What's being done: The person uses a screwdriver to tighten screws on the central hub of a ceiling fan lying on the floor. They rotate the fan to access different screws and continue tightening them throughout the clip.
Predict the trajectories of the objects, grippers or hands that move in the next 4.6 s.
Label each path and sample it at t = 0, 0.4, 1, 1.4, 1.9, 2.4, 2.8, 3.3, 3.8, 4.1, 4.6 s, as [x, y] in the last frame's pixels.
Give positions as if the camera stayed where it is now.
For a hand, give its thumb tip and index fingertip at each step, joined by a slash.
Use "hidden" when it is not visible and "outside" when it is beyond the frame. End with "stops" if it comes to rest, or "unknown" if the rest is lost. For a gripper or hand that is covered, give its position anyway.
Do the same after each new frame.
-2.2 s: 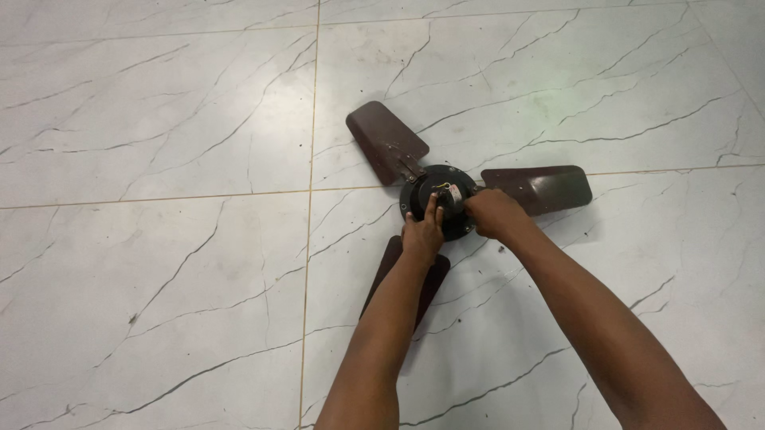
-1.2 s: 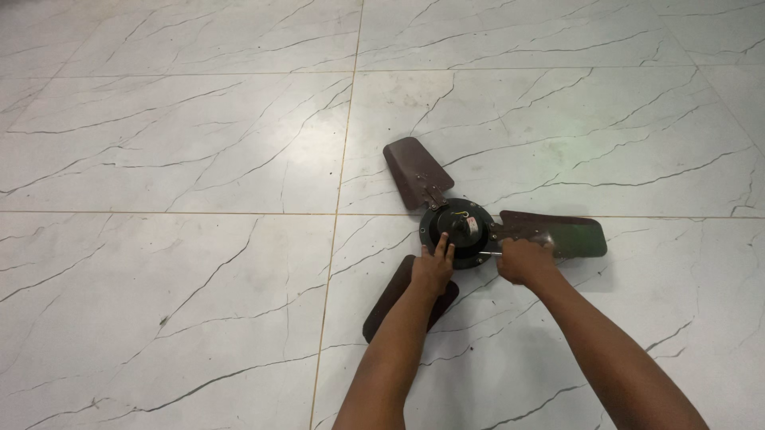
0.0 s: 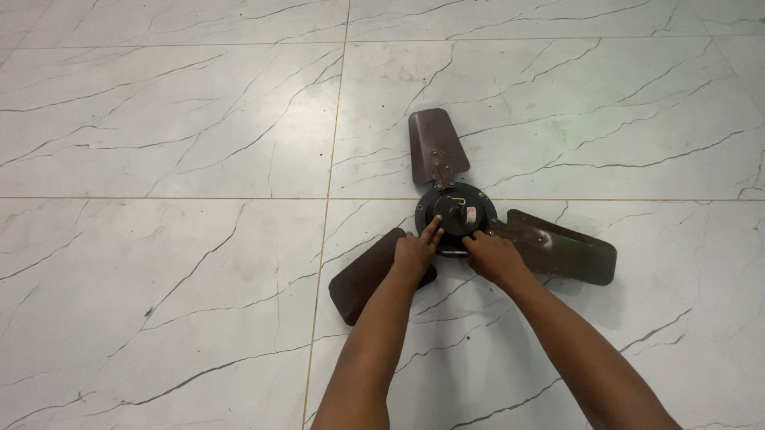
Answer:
small screwdriver: [466, 253] [462, 254] [474, 247] [494, 244] [513, 256] [509, 259] [507, 259] [502, 255] [500, 227] [509, 242] [505, 243]
left hand: [426, 249]/[441, 230] [419, 261]/[441, 228] [429, 262]/[445, 228] [453, 254]/[455, 251] [469, 271]/[489, 258] [478, 271]/[482, 268] [473, 273]/[478, 273] [464, 265]/[474, 261] [447, 263]/[454, 261] [437, 261]/[460, 237] [426, 265]/[442, 245]
right hand: [470, 261]/[468, 246] [469, 256]/[467, 248] [481, 253]/[481, 246] [501, 253]/[500, 247] [518, 264]/[517, 256] [514, 268]/[512, 263] [512, 269]/[510, 260] [507, 268]/[508, 256] [515, 240]/[497, 223] [513, 249]/[512, 237] [511, 250]/[509, 242]

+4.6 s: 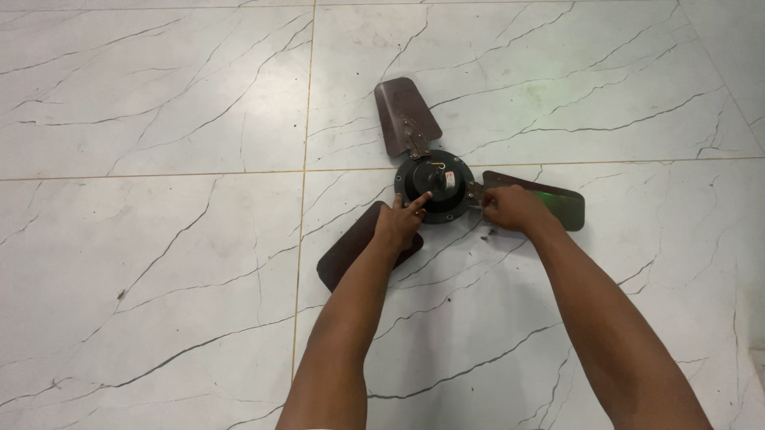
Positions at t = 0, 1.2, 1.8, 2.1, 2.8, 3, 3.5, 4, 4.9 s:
small screwdriver: [483, 207] [478, 211] [477, 203] [475, 204] [475, 206] [474, 207] [469, 206] [463, 207] [463, 210]
left hand: [407, 232]/[422, 212] [435, 235]/[438, 223] [434, 236]/[443, 222] [436, 232]/[443, 222] [441, 232]/[445, 224] [442, 230]/[447, 222] [437, 235]/[446, 223] [443, 228]/[449, 215] [442, 233]/[449, 223]
right hand: [489, 213]/[487, 205] [483, 216]/[476, 209] [479, 209]/[475, 208] [478, 210]/[476, 208] [478, 211]/[475, 210] [478, 210]/[477, 209] [476, 209]/[474, 206] [470, 211]/[473, 206] [469, 213]/[473, 210]

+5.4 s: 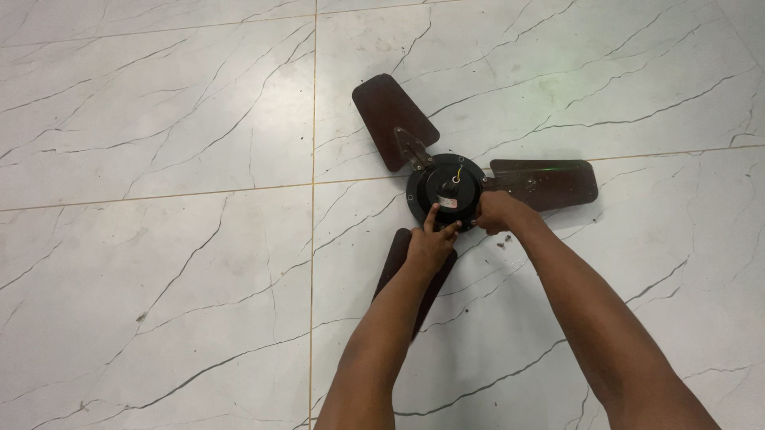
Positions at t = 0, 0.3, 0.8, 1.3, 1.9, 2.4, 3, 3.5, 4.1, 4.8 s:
left hand: [449, 245]/[458, 234] [448, 247]/[459, 233] [447, 247]/[458, 232] [451, 245]/[459, 232] [449, 245]/[459, 231] [442, 249]/[460, 231] [433, 264]/[457, 229] [432, 263]/[457, 225] [445, 240]/[460, 225] [453, 232]/[460, 216]
right hand: [487, 225]/[485, 225] [485, 219]/[489, 221] [472, 220]/[485, 211] [476, 221]/[480, 210] [478, 224]/[482, 215] [475, 219]/[479, 213] [482, 213]/[480, 209] [482, 208]/[490, 205] stops

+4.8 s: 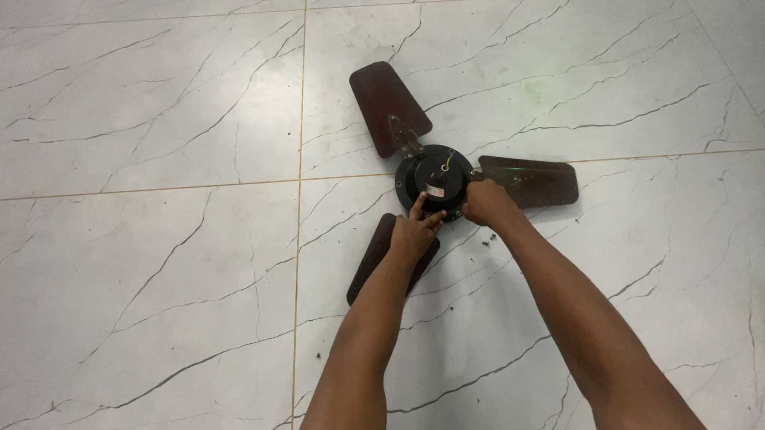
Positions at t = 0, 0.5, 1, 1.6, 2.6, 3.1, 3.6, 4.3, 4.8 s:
left hand: [438, 230]/[446, 215] [434, 233]/[444, 220] [437, 230]/[443, 220] [437, 231]/[443, 223] [418, 232]/[426, 223] [411, 238]/[418, 233] [411, 242]/[419, 236] [403, 250]/[422, 235] [403, 253]/[421, 235]
right hand: [468, 207]/[475, 205] [476, 209]/[463, 204] [469, 207]/[467, 202] [468, 210]/[466, 205] [474, 212]/[471, 205] [472, 213]/[464, 204] [464, 211]/[471, 209] [462, 201]/[462, 193] [460, 202]/[465, 191]

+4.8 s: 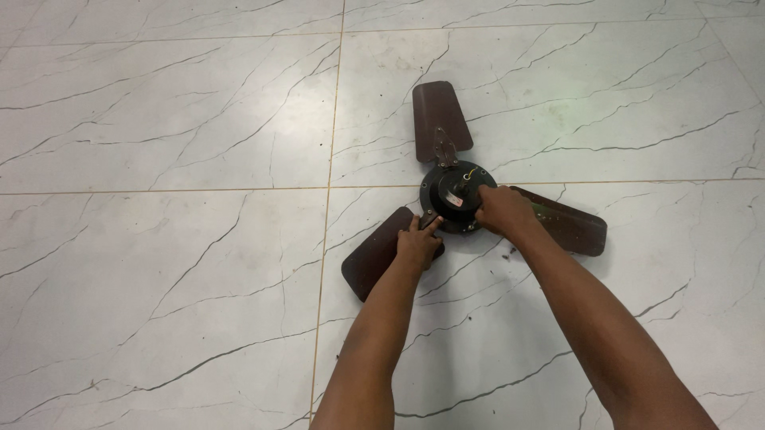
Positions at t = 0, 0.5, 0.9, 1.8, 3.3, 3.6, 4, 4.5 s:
right hand: [481, 212]/[487, 201] [482, 211]/[484, 198] [479, 211]/[484, 199] [481, 214]/[479, 208] [482, 205]/[485, 199] [484, 211]/[482, 203] [475, 213]/[487, 213] [480, 220]/[472, 212]

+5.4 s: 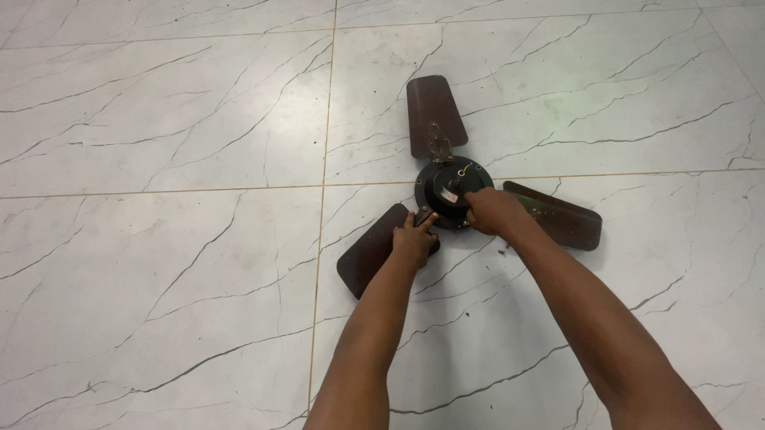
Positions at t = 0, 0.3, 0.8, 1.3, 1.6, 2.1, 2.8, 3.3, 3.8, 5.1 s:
small screwdriver: [471, 219] [472, 216] [470, 218] [469, 219] [466, 219] [467, 220] [469, 219] [472, 219] [510, 188] [476, 218]
left hand: [419, 256]/[436, 239] [420, 254]/[438, 239] [419, 255]/[437, 239] [419, 257]/[438, 239] [419, 260]/[439, 239] [417, 259]/[438, 240] [419, 259]/[438, 239] [419, 257]/[438, 237] [428, 224]/[434, 223] [434, 247]/[428, 234]
right hand: [474, 213]/[474, 205] [479, 216]/[469, 204] [473, 210]/[460, 192] [471, 207]/[475, 193] [462, 209]/[463, 198] [467, 206]/[474, 198] [472, 208]/[469, 198] [476, 206]/[477, 195] [494, 188]/[510, 191] [482, 227]/[474, 220]

